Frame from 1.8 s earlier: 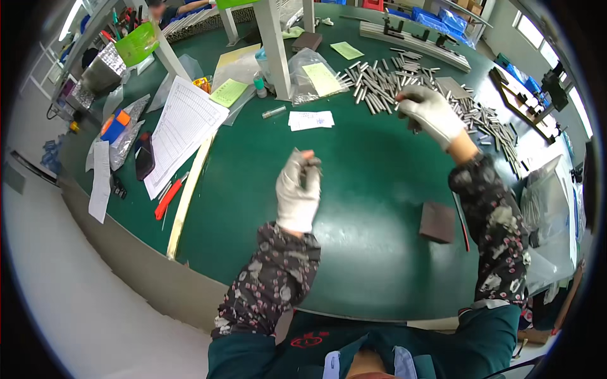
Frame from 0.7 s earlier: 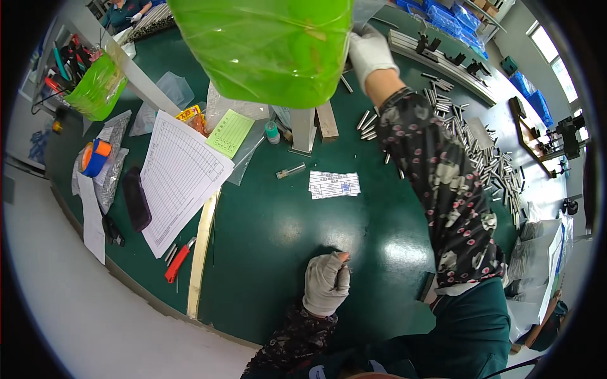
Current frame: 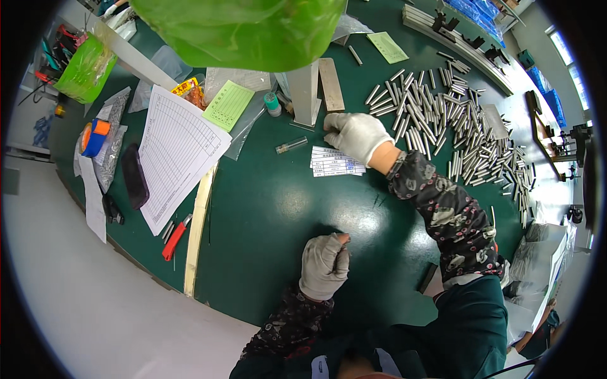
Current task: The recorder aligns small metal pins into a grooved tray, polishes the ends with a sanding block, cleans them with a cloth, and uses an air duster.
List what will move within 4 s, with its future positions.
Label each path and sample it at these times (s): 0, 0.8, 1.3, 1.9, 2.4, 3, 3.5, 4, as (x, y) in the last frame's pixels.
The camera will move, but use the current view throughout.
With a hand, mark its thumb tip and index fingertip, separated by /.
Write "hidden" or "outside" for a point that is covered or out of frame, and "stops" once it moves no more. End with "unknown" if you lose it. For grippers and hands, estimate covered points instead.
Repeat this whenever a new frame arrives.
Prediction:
heap of metal pins: (432, 114) (432, 114) (432, 114) (432, 114) (432, 114) (455, 122) (460, 124) (460, 136)
left hand: (344, 249)/(345, 237) (341, 247)/(342, 229) (343, 249)/(344, 230) (347, 250)/(345, 231) (347, 250)/(343, 231) (344, 250)/(346, 235) (353, 216)/(353, 199) (396, 127)/(386, 95)
right hand: (329, 139)/(330, 133) (371, 113)/(371, 109) (345, 135)/(349, 132) (341, 140)/(348, 135) (341, 131)/(337, 125) (359, 83)/(356, 62) (384, 133)/(379, 112) (493, 135)/(497, 127)

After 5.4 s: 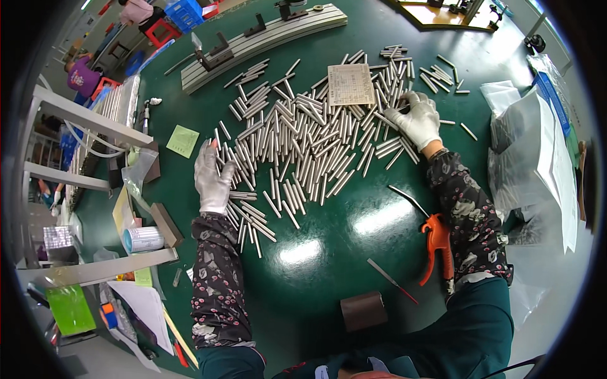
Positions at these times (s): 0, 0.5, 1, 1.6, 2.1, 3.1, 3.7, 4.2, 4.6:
brown sanding block: (363, 311) (363, 311) (363, 311) (363, 311) (351, 317) (452, 262) stops
heap of metal pins: (299, 147) (286, 150) (280, 185) (294, 240) (317, 259) (296, 261) (313, 310) (316, 310) (314, 316)
small batch of metal pins: hidden hidden hidden hidden hidden hidden (338, 321) (344, 318) (350, 329)
left hand: (235, 161)/(211, 140) (269, 160)/(255, 127) (285, 195)/(267, 163) (299, 249)/(278, 224) (287, 271)/(268, 261) (325, 296)/(305, 274) (339, 330)/(339, 320) (351, 335)/(357, 321) (345, 334)/(344, 330)
right hand: (386, 113)/(403, 98) (284, 138)/(300, 96) (287, 183)/(284, 148) (299, 246)/(289, 209) (351, 316)/(343, 284) (323, 289)/(321, 258) (359, 328)/(359, 314) (369, 328)/(369, 323) (379, 332)/(378, 328)

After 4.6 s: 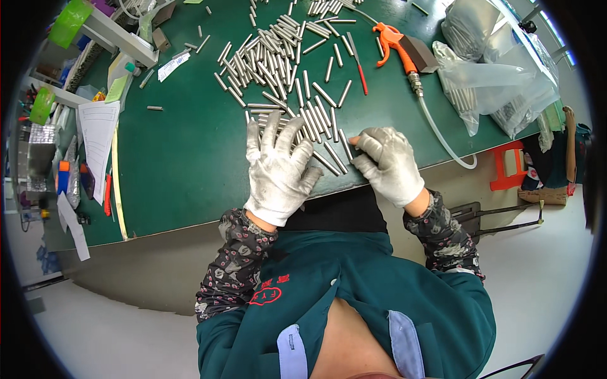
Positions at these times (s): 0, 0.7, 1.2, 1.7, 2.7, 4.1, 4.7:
small batch of metal pins: (318, 147) (327, 157) (335, 152) (297, 159) (340, 173) stops
left hand: (312, 172)/(310, 147) (326, 169)/(332, 156) (338, 162)/(326, 150) (293, 180)/(283, 144) (316, 182)/(323, 163) (303, 173)/(305, 163) (281, 161)/(283, 142)
right hand: (359, 158)/(356, 145) (368, 162)/(359, 160) (377, 151)/(378, 147) (342, 180)/(342, 148) (353, 184)/(348, 158) (337, 189)/(336, 160) (329, 202)/(329, 160)

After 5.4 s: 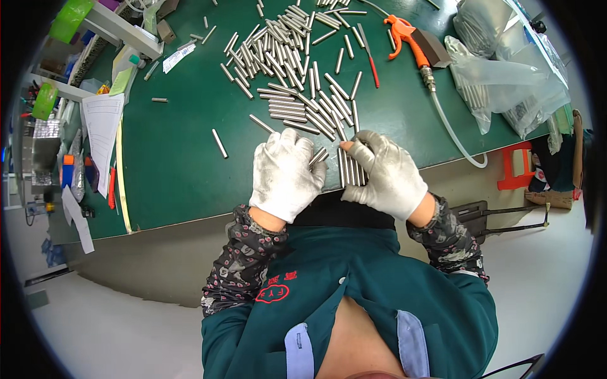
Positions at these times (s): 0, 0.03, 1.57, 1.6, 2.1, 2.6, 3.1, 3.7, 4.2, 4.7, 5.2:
small batch of metal pins: (348, 168) (350, 168) (311, 172) (311, 171) (306, 166) (322, 160) (315, 160) (320, 171) (317, 168) (316, 171) hidden
left hand: (314, 163)/(307, 154) (315, 163)/(307, 154) (293, 168)/(317, 153) (292, 167)/(315, 152) (311, 191)/(296, 141) (327, 186)/(312, 132) (317, 183)/(303, 136) (325, 194)/(326, 135) (319, 192)/(323, 154) (317, 189)/(319, 149) (335, 140)/(341, 124)
right hand: (350, 188)/(350, 146) (353, 188)/(353, 145) (334, 165)/(338, 155) (333, 167)/(337, 156) (330, 168)/(318, 150) (341, 166)/(332, 138) (328, 157)/(328, 142) (335, 169)/(328, 152) (333, 128)/(341, 106) (363, 142)/(369, 126) (377, 142)/(377, 137)

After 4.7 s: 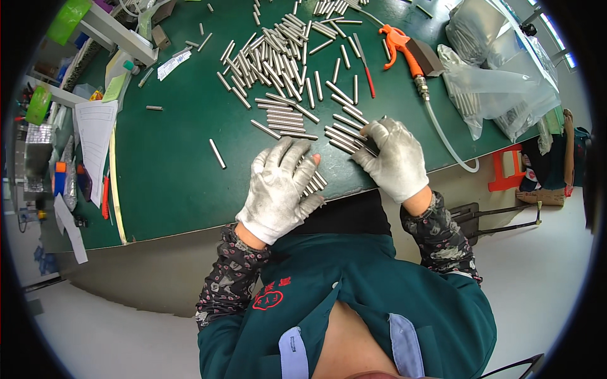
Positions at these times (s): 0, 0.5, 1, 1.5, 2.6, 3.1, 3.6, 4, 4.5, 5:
small batch of metal pins: (314, 181) hidden hidden hidden (350, 168) (339, 163) (300, 175) (310, 170) (313, 172) (313, 174)
left hand: (315, 198)/(316, 159) (331, 150)/(338, 134) (334, 151)/(332, 140) (333, 152)/(331, 142) (344, 161)/(353, 145) (325, 155)/(320, 152) (295, 192)/(277, 158) (300, 201)/(286, 153) (303, 206)/(298, 152) (300, 209)/(293, 156)
right hand: (360, 151)/(365, 136) (373, 151)/(373, 146) (378, 154)/(378, 147) (379, 161)/(370, 157) (371, 153)/(369, 146) (373, 154)/(369, 146) (357, 192)/(345, 143) (336, 184)/(327, 141) (326, 193)/(321, 142) (332, 186)/(334, 143)

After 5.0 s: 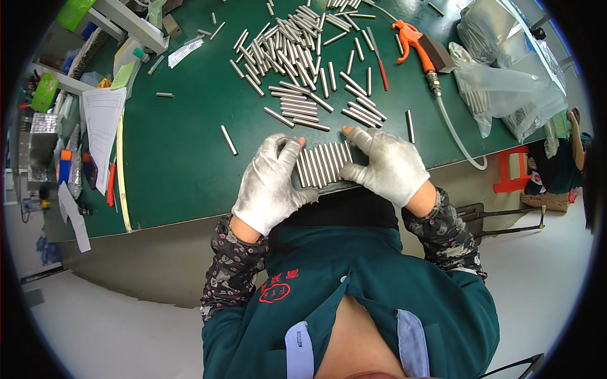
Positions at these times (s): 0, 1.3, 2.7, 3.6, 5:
brown sanding block: (436, 53) (436, 53) (436, 53) (436, 53) (422, 172)
small batch of metal pins: (323, 164) (324, 161) (324, 161) (324, 161) (373, 164)
left hand: (310, 198)/(305, 144) (329, 160)/(324, 105) (366, 127)/(368, 120) (352, 126)/(354, 110) (399, 153)/(391, 157)
right hand: (343, 176)/(346, 132) (338, 143)/(327, 144) (408, 112)/(393, 114) (402, 120)/(400, 106) (409, 195)/(419, 159)

